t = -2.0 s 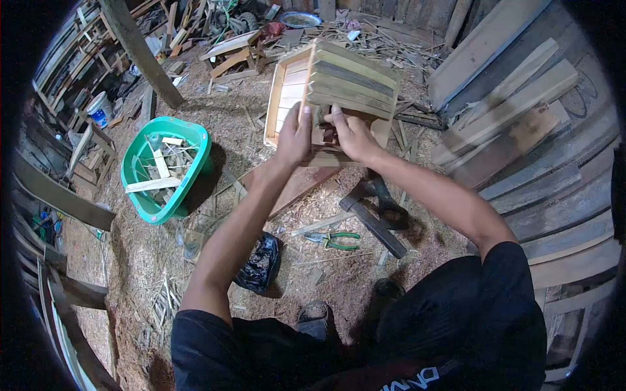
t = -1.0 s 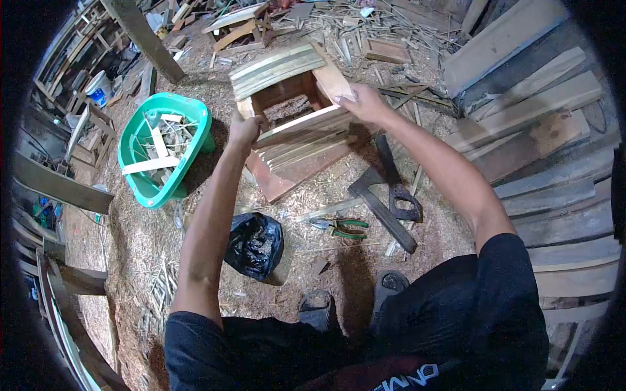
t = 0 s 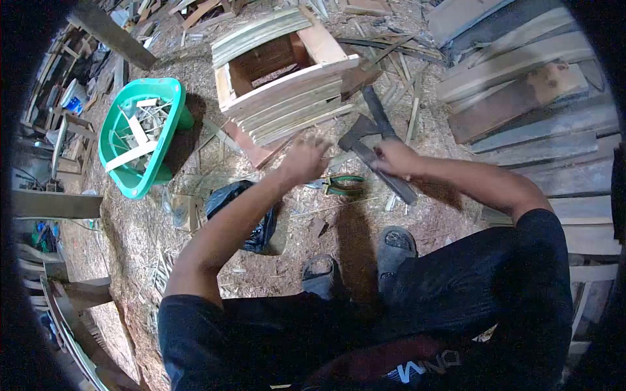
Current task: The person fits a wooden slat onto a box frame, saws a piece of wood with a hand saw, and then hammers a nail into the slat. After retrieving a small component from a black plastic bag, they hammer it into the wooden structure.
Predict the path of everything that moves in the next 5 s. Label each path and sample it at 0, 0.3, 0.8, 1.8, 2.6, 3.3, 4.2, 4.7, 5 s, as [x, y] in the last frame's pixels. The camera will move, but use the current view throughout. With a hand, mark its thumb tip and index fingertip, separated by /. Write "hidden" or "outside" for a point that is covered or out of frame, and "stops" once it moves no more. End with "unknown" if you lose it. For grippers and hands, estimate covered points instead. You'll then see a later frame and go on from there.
thin wooden slat: [337, 159] [343, 157] [344, 92] [262, 38] [261, 44] stops
dark-handled hatchet: [372, 158] [373, 151] [410, 135] [390, 128] stops
left hand: [327, 159]/[326, 143] [318, 171]/[323, 161] [333, 111]/[344, 111] [237, 54]/[243, 54] [211, 70]/[208, 71] [212, 70]/[209, 70] [209, 75]/[209, 75] [211, 73]/[210, 73] [205, 78]/[208, 74]
right hand: [375, 164]/[380, 153] [388, 177]/[388, 151] [364, 108]/[358, 120] [329, 21]/[328, 27] [323, 23]/[324, 28] [319, 28]/[322, 23] [322, 28]/[323, 25] [322, 31]/[318, 26] [324, 32]/[318, 27]

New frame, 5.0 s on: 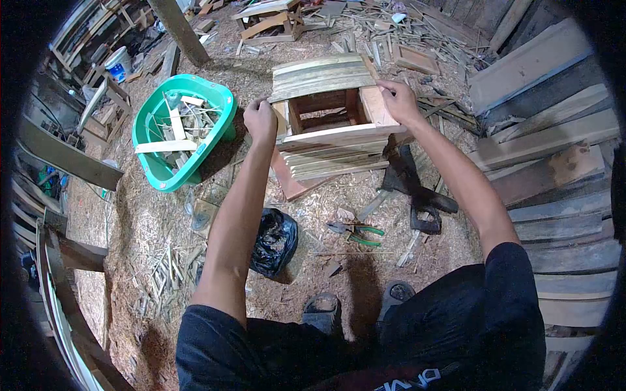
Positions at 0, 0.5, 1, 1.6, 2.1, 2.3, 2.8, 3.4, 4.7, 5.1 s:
thin wooden slat: [324, 89] [325, 89] [328, 86] [325, 89] [325, 89] [325, 89] [325, 89] [325, 89] [313, 93] [280, 78]
black-handled hand saw: [412, 178] [412, 178] [412, 178] [412, 178] [415, 180] [428, 173] [432, 162] [444, 71] [329, 45] [285, 13]
left hand: [263, 103]/[266, 99] [261, 104]/[266, 100] [298, 98]/[297, 85] [395, 198]/[393, 185] [409, 199]/[410, 185] [418, 184]/[417, 172] [422, 162]/[413, 154] [438, 102]/[435, 115] [288, 95]/[302, 103] [257, 84]/[274, 88]
right hand: [383, 90]/[377, 83] [383, 90]/[376, 81] [382, 97]/[382, 85] [413, 204]/[417, 189] [416, 179]/[420, 184] [431, 175]/[432, 180] [439, 180]/[439, 178] [456, 114]/[457, 114] [364, 79]/[370, 79] [322, 35]/[338, 37]

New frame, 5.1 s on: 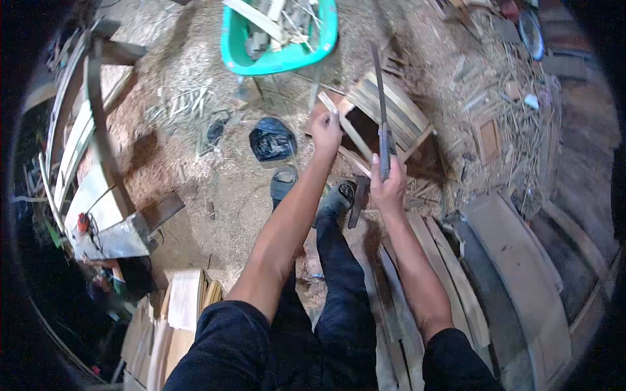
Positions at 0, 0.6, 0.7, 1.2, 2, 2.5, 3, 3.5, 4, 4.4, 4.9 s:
thin wooden slat: [346, 125] [142, 213] [121, 228] [90, 216] [94, 200] [94, 199] [94, 199] [95, 198] [95, 198] [95, 197] [95, 192]
black-handled hand saw: [382, 117] [139, 189] [116, 197] [97, 231] [102, 202] [97, 201] [100, 198] [96, 194] stops
left hand: [334, 109]/[340, 121] [129, 179]/[134, 164] [112, 201]/[109, 185] [100, 213]/[91, 205] [104, 194]/[95, 189] stops
right hand: [373, 159]/[381, 164] [162, 207]/[179, 199] [142, 219]/[156, 212] [115, 247]/[126, 250] [116, 213]/[126, 217] [110, 210]/[119, 214] [112, 206]/[121, 211] [108, 200]/[118, 203] stops

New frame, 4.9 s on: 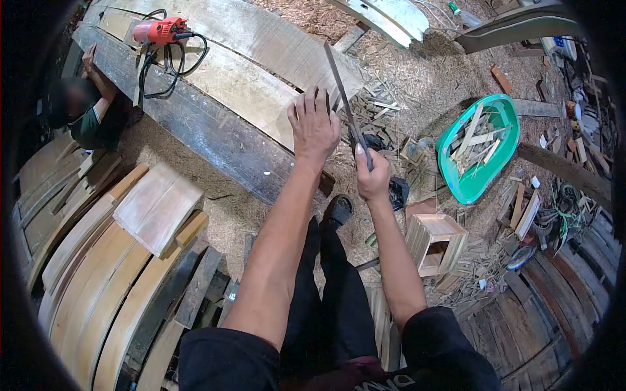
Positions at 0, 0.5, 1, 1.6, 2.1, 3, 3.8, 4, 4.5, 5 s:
thin wooden slat: [334, 99] [334, 101] [335, 103] [338, 101] [340, 100] [351, 67] stops
black-handled hand saw: [349, 111] [353, 133] [346, 104] [355, 130] [357, 142] [365, 81] [365, 106] [364, 92] [365, 109] [365, 90]
left hand: [334, 115]/[325, 90] [332, 115]/[325, 92] [324, 102]/[312, 79] unknown
right hand: [359, 153]/[360, 169] [363, 174]/[364, 187] [356, 140]/[358, 154] [365, 172]/[366, 188] [355, 189]/[358, 189] [371, 118]/[370, 132] [371, 151]/[371, 165] [374, 132]/[372, 149] [371, 158]/[372, 170] [375, 129]/[375, 147]

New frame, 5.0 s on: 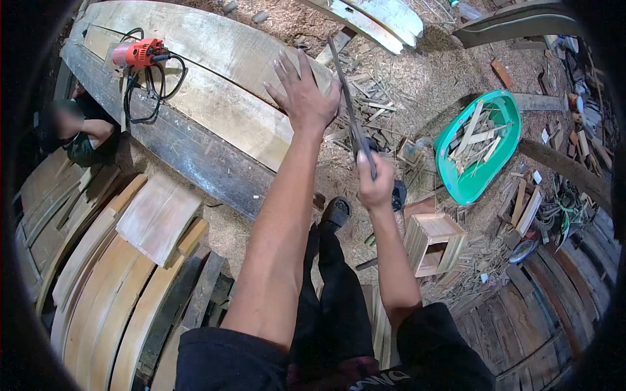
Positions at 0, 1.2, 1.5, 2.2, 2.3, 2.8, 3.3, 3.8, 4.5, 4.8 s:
black-handled hand saw: [350, 110] [351, 121] [343, 88] [348, 106] [342, 78] [345, 92] [349, 105] [351, 125] [342, 92] [341, 98]
left hand: [337, 79]/[298, 50] [319, 71]/[290, 51] unknown
right hand: [361, 154]/[362, 172] [359, 169]/[357, 179] [355, 139]/[354, 148] [356, 150]/[356, 164] [353, 126]/[354, 141] [355, 136]/[355, 151] [357, 150]/[357, 162] [359, 173]/[358, 186] [338, 132]/[341, 136] [340, 144]/[343, 154]

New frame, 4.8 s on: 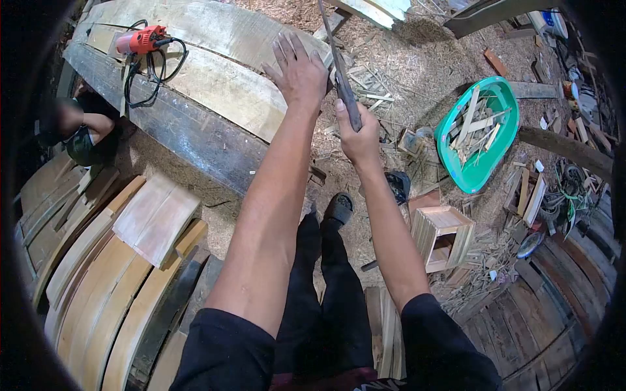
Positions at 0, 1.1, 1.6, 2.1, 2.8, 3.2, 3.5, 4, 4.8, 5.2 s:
thin wooden slat: [330, 64] [331, 67] [332, 68] [332, 68] [332, 69] [333, 71] [334, 76] [334, 58] hidden hidden
black-handled hand saw: [336, 61] [348, 112] [349, 115] [347, 98] [348, 103] [338, 69] [335, 55] [394, 165] hidden hidden
right hand: [338, 105]/[342, 118] [352, 164]/[355, 175] [353, 161]/[351, 162] [353, 148]/[352, 153] [350, 151]/[350, 151] [345, 118]/[348, 130] [345, 108]/[351, 123] [397, 218]/[399, 229] unknown

